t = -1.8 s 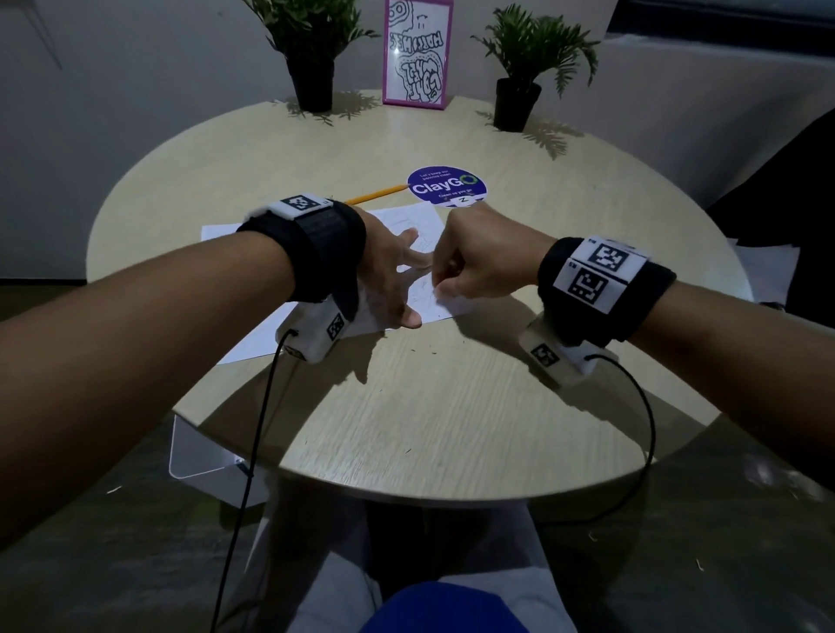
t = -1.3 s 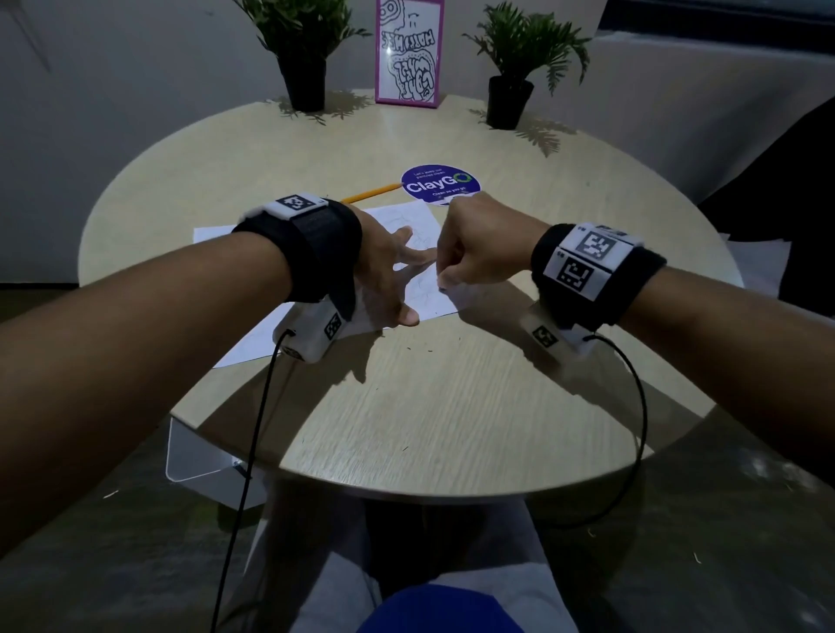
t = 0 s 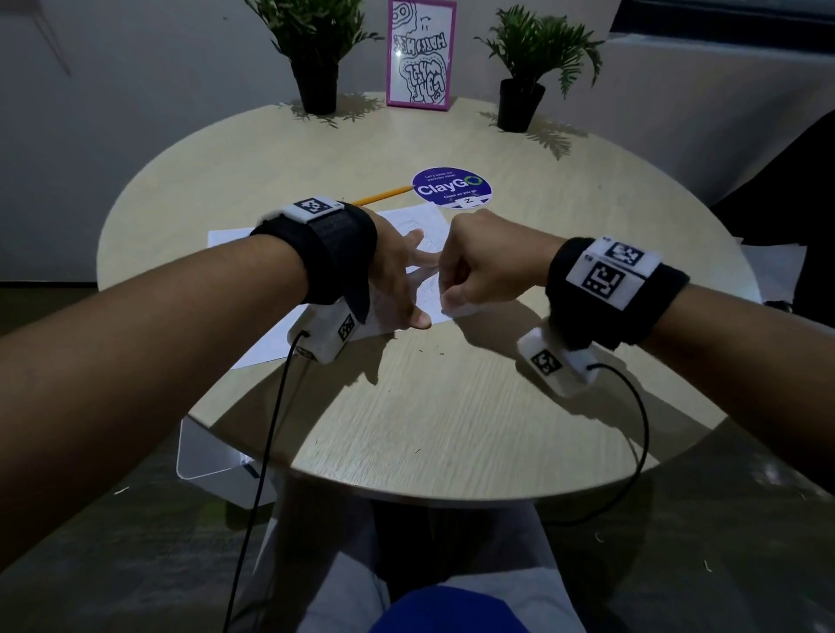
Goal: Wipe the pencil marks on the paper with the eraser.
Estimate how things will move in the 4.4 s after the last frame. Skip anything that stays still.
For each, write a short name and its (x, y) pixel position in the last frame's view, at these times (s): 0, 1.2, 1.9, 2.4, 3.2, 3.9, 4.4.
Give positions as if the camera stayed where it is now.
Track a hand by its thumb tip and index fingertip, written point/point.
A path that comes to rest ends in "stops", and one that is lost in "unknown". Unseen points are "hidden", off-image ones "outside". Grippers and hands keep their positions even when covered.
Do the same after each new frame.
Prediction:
small white eraser: (446, 309) (441, 290) (446, 286) (435, 290) (422, 305) (429, 289) (429, 299)
left hand: (429, 321)/(448, 257) (426, 322)/(444, 257) (427, 321)/(449, 253) (428, 317)/(441, 255) (427, 324)/(425, 264) (427, 320)/(431, 253) (435, 331)/(434, 250)
right hand: (446, 297)/(449, 298) (436, 284)/(440, 280) (442, 279)/(444, 276) (430, 283)/(433, 280) (421, 294)/(424, 291) (421, 281)/(427, 275) (427, 288)/(432, 286)

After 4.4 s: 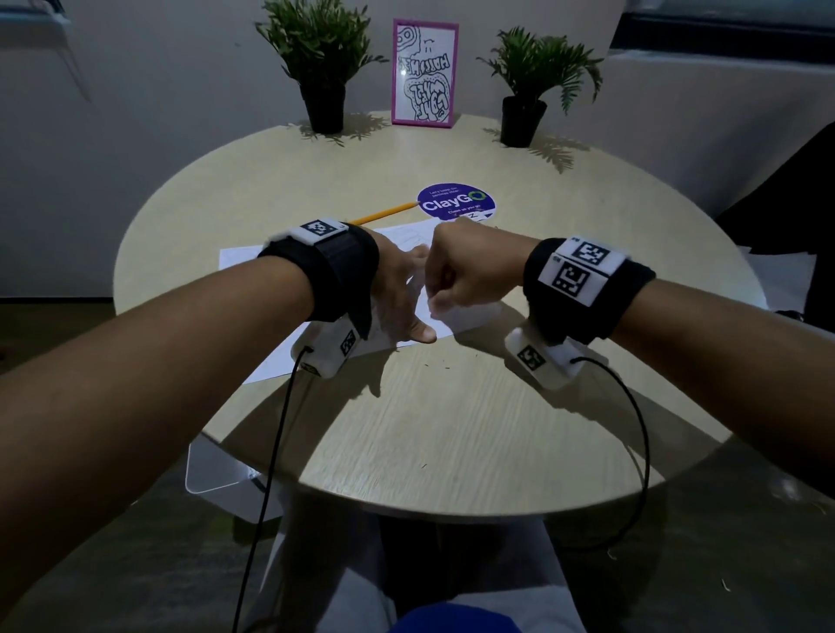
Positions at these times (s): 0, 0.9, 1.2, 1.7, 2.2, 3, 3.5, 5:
small white eraser: (434, 313) (475, 314) (478, 310) (470, 307) (456, 326) (454, 324) (443, 304) (450, 326)
left hand: (440, 345)/(439, 265) (433, 336)/(435, 252) (431, 342)/(437, 256) (454, 350)/(436, 272) (443, 352)/(444, 257) (443, 350)/(462, 264) (441, 345)/(460, 275) (443, 357)/(454, 263)
right hand: (432, 303)/(437, 300) (478, 309)/(479, 310) (481, 308)/(483, 309) (466, 308)/(467, 304) (454, 322)/(453, 320) (456, 320)/(448, 318) (450, 301)/(443, 302) (446, 322)/(454, 318)

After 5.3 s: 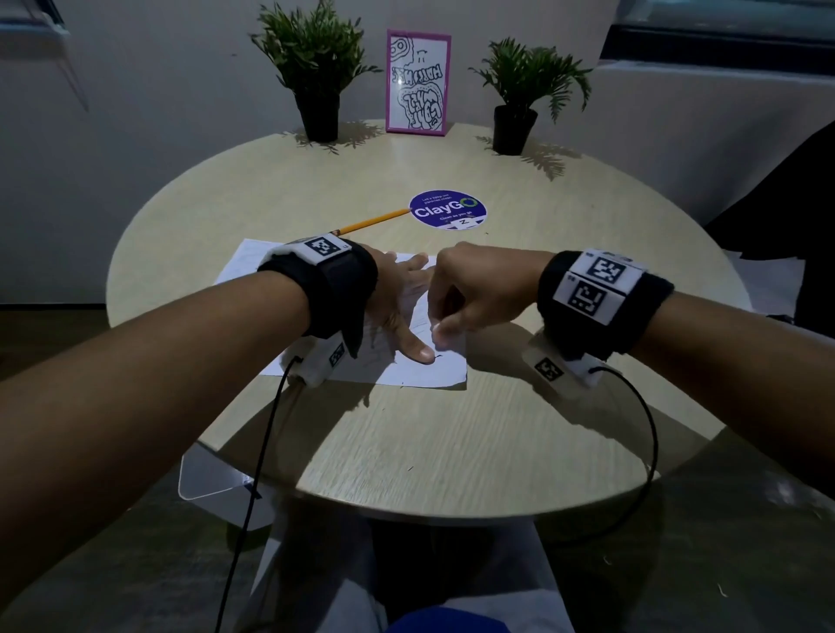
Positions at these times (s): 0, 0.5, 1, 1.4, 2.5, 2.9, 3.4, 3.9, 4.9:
small white eraser: (440, 343) (449, 315) (447, 305) (449, 313) (442, 343) (439, 339) (445, 321) (442, 308) (437, 330)
left hand: (431, 356)/(447, 265) (432, 359)/(440, 263) (444, 350)/(434, 279) (438, 348)/(437, 271) (437, 355)/(446, 273) stops
right hand: (432, 333)/(440, 330) (443, 311)/(455, 306) (442, 301)/(449, 298) (441, 308)/(452, 302) (437, 334)/(449, 328) (432, 330)/(446, 324) (436, 315)/(451, 308) (438, 305)/(449, 301) (437, 327)/(433, 325)

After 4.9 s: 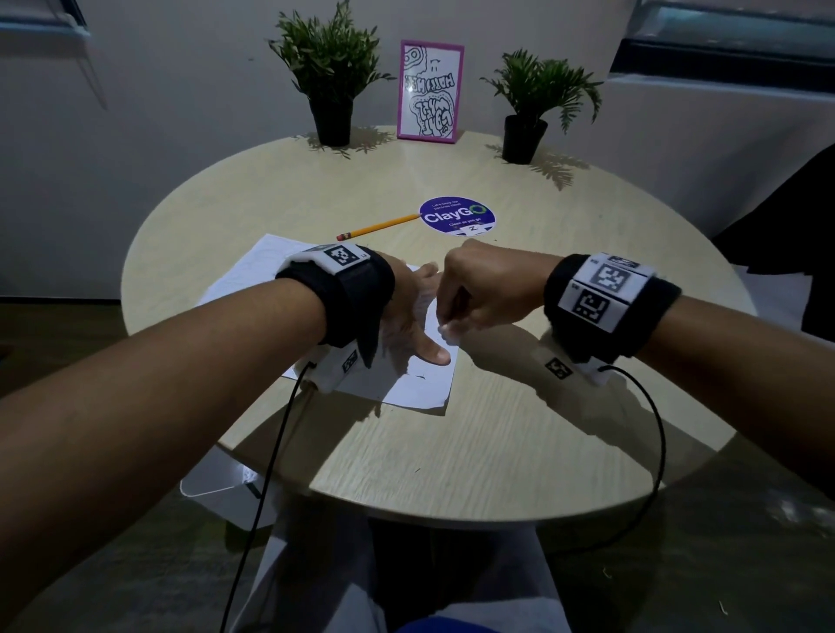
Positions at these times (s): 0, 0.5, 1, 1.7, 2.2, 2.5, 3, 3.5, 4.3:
small white eraser: (445, 334) (444, 331) (441, 304) (449, 309) (451, 325) (445, 311) (448, 326) (450, 333) (474, 286)
left hand: (449, 353)/(453, 277) (446, 355)/(450, 278) (447, 357)/(451, 273) (447, 358)/(443, 268) (447, 359)/(445, 270) (447, 357)/(446, 271) (449, 358)/(446, 271) (448, 359)/(445, 269) (431, 369)/(445, 275)
right hand: (445, 331)/(441, 329) (440, 328)/(445, 325) (435, 304)/(442, 299) (446, 311)/(451, 307) (447, 328)/(452, 321) (443, 311)/(445, 307) (444, 327)/(447, 322) (442, 329)/(452, 326) (470, 279)/(476, 276)

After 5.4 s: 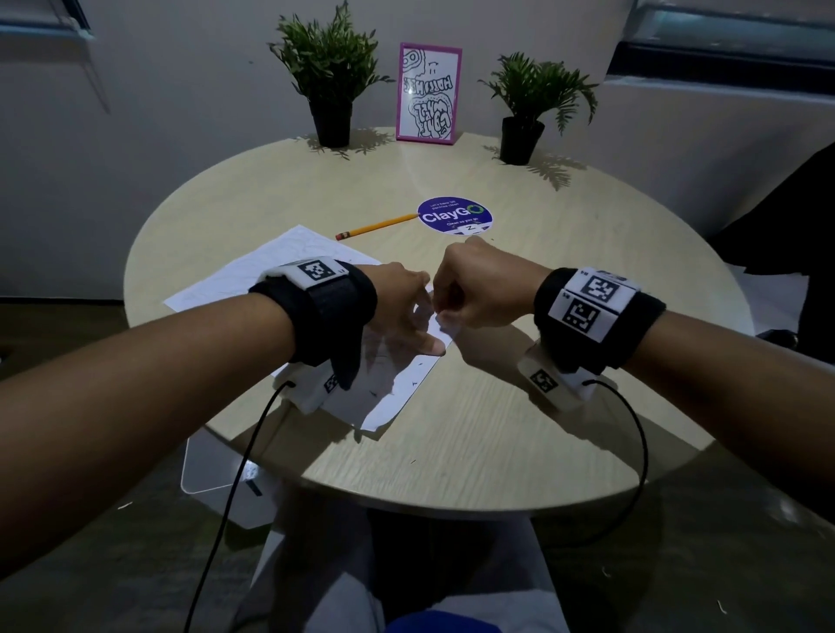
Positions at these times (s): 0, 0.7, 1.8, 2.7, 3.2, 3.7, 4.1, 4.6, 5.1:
small white eraser: (442, 325) (443, 319) (439, 332) (459, 308) (464, 318) (465, 314) (448, 337) (451, 331) (462, 318)
left hand: (446, 346)/(425, 317) (446, 349)/(428, 311) (449, 348)/(428, 311) (451, 341)/(446, 277) (450, 342)/(446, 278) (450, 340)/(444, 277) (450, 344)/(438, 293) (452, 341)/(443, 286) (451, 341)/(443, 276)
right hand: (443, 316)/(442, 317) (446, 313)/(447, 314) (439, 323)/(442, 323) (461, 307)/(461, 308) (462, 314)/(471, 311) (463, 312)/(472, 309) (447, 330)/(455, 328) (452, 323)/(459, 322) (461, 312)/(466, 308)

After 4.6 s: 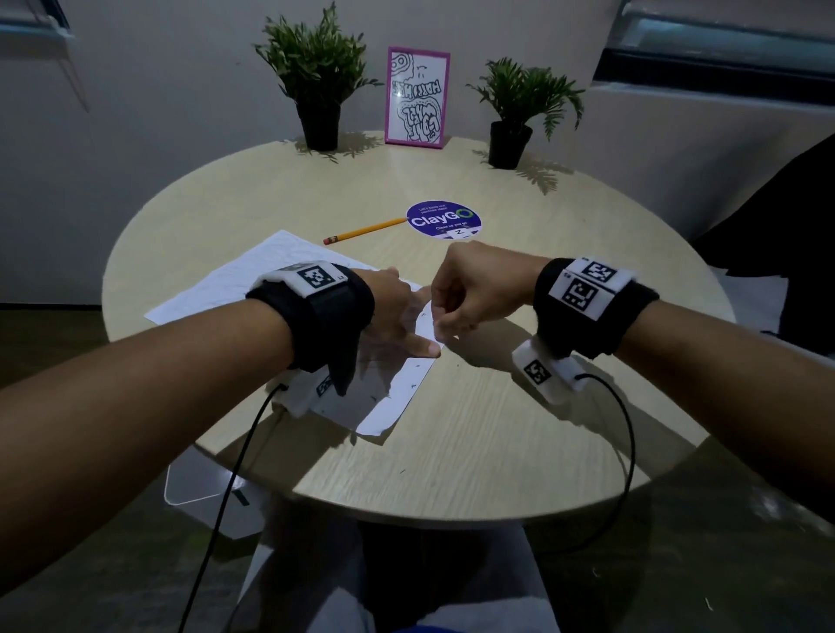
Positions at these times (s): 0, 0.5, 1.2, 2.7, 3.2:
small white eraser: (441, 337) (451, 323) (455, 301) (435, 301) (433, 302)
left hand: (442, 347)/(433, 291) (441, 347)/(433, 281) (440, 351)/(421, 280) (438, 345)/(424, 277) (435, 349)/(416, 282)
right hand: (441, 328)/(449, 327) (450, 317)/(455, 314) (450, 299)/(457, 297) (434, 296)/(441, 297) (430, 298)/(438, 298)

